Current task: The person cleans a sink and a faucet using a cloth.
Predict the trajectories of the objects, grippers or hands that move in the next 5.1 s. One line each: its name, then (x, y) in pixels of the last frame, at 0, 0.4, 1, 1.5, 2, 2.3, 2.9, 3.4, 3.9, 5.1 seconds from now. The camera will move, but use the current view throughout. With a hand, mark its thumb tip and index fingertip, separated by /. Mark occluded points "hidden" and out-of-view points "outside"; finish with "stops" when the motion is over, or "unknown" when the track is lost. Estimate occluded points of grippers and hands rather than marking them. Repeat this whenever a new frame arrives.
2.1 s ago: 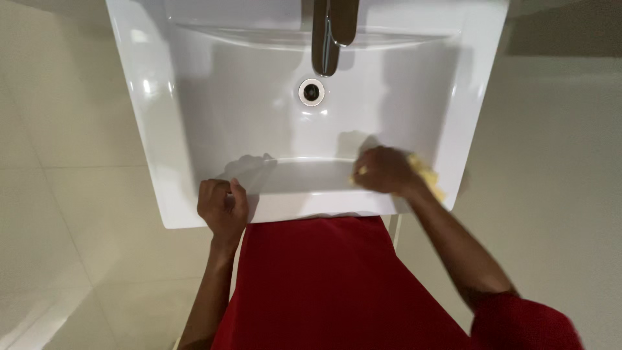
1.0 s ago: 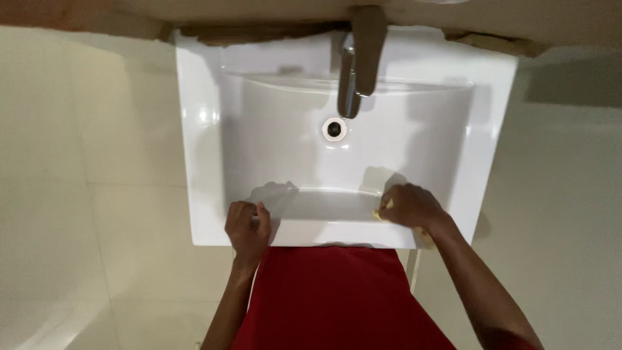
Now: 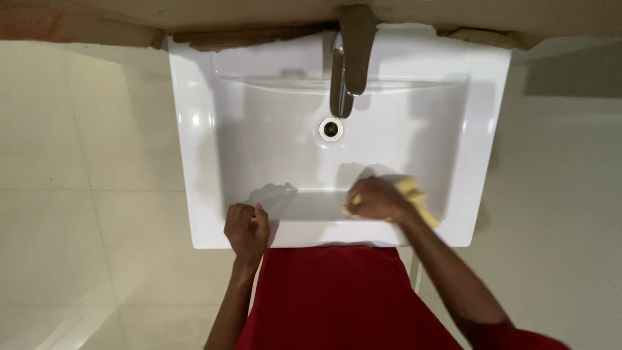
yellow cloth: (408, 194) (366, 210) (368, 207) (412, 193) (365, 206) (358, 203) (347, 200) (382, 194) (349, 200) (311, 201)
right hand: (345, 210)/(350, 209) (351, 219)/(359, 217) (338, 214)/(340, 212) (355, 209)/(359, 206) (348, 219)/(351, 212) (344, 217)/(344, 211) (327, 213)/(331, 211) (334, 211)/(336, 207) (323, 214)/(327, 210) (300, 212)/(302, 206)

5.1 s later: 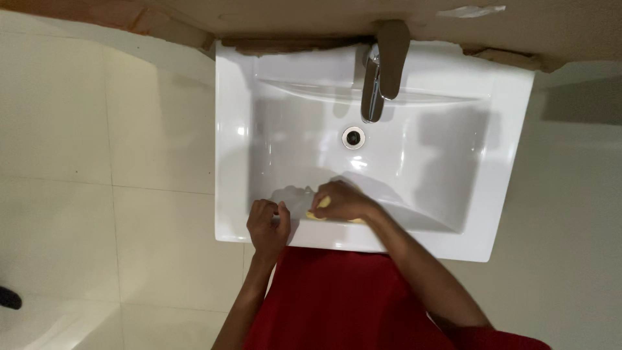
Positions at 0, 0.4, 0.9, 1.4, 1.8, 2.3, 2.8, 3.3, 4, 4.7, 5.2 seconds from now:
yellow cloth: (328, 208) (341, 208) (348, 198) (336, 199) (341, 196) (297, 197) (317, 188) (335, 187) (338, 179) (310, 198) (345, 184)
left hand: (282, 203)/(280, 213) (283, 203)/(281, 215) (284, 204)/(281, 209) (254, 204)/(248, 192) (237, 193)/(238, 186) stops
right hand: (318, 217)/(319, 212) (324, 219)/(330, 214) (311, 215)/(315, 212) (304, 208)/(309, 204) (294, 211)/(300, 206) (268, 213)/(272, 208) (275, 204)/(279, 200) (294, 198)/(296, 198) (298, 197)/(296, 197) (295, 203)/(294, 201) (300, 202)/(301, 199)

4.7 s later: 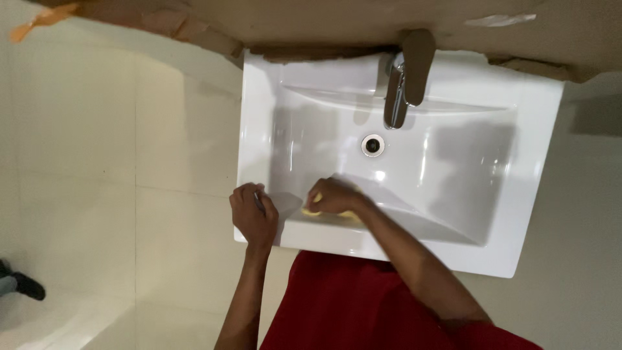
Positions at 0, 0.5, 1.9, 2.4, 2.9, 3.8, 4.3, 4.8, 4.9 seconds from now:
yellow cloth: (328, 206) (364, 194) (387, 220) (387, 214) (399, 209) (399, 198) (379, 210) (404, 197) (388, 213)
left hand: (260, 194)/(261, 187) (262, 195)/(263, 188) (361, 220)/(362, 206) (308, 237)/(306, 242) (268, 261)/(267, 270) (275, 214)/(274, 212) (275, 211)/(273, 223) (281, 207)/(278, 222) (281, 209)/(278, 223)
right hand: (313, 210)/(312, 208) (318, 210)/(319, 207) (368, 204)/(368, 202) (370, 207)/(365, 204) (355, 214)/(355, 207) (352, 209)/(353, 207) (349, 214)/(348, 212) (362, 209)/(364, 208) (367, 212)/(372, 214)

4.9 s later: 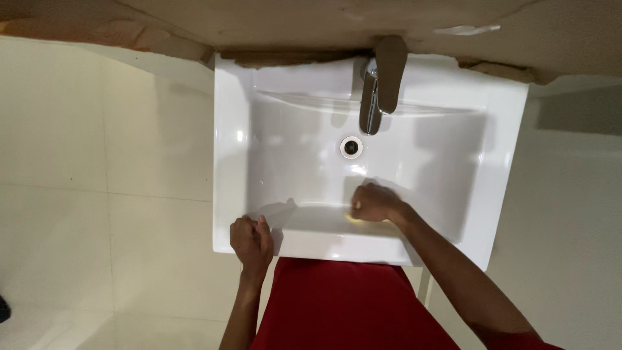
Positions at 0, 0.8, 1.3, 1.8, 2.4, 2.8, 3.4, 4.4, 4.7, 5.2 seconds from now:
yellow cloth: (369, 212) (364, 191) (340, 202) (410, 204) (405, 211) (442, 206) (476, 217) (439, 217) (433, 220) (422, 218)
right hand: (349, 212)/(353, 214) (323, 208)/(324, 205) (292, 210)/(291, 205) (361, 200)/(367, 200) (379, 209)/(388, 211) (408, 209)/(412, 210) (425, 209)/(427, 209) (385, 215)/(384, 211) (398, 222)/(400, 217) (374, 217)/(375, 212)

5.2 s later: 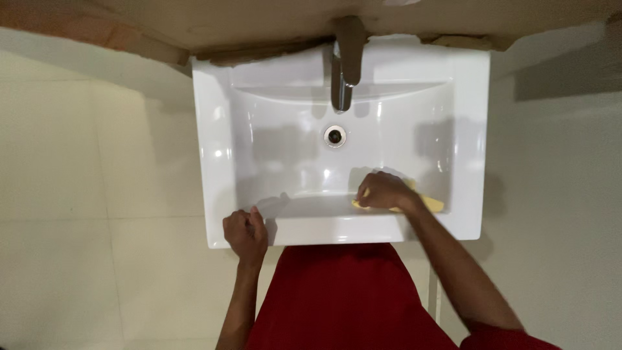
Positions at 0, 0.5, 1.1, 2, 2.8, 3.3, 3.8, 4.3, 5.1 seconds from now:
yellow cloth: (408, 201) (379, 205) (347, 206) (384, 192) (341, 200) (384, 191) (397, 156) (448, 111) (457, 103)
right hand: (362, 206)/(363, 202) (365, 208)/(364, 204) (336, 213)/(334, 208) (334, 201)/(337, 200) (289, 199)/(298, 203) (346, 198)/(351, 191) (411, 130)/(417, 128) (448, 75)/(456, 64) (438, 63)/(439, 51)

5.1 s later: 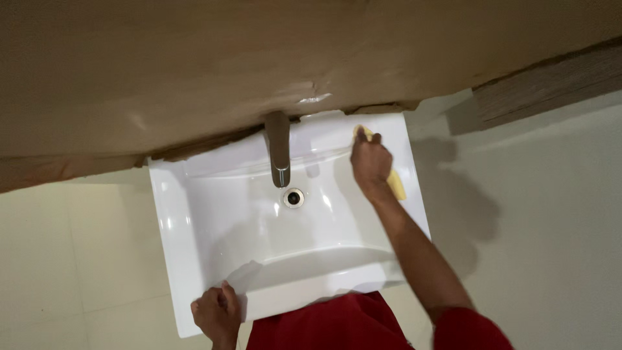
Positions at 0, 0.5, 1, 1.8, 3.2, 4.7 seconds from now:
yellow cloth: (386, 169) (386, 171) (396, 176) (382, 168) (365, 170) (357, 161)
right hand: (363, 140)/(362, 129) (354, 144)/(355, 134) (371, 137)/(370, 133) (346, 150)/(344, 145) (336, 152)/(336, 142) (321, 153)/(317, 142)

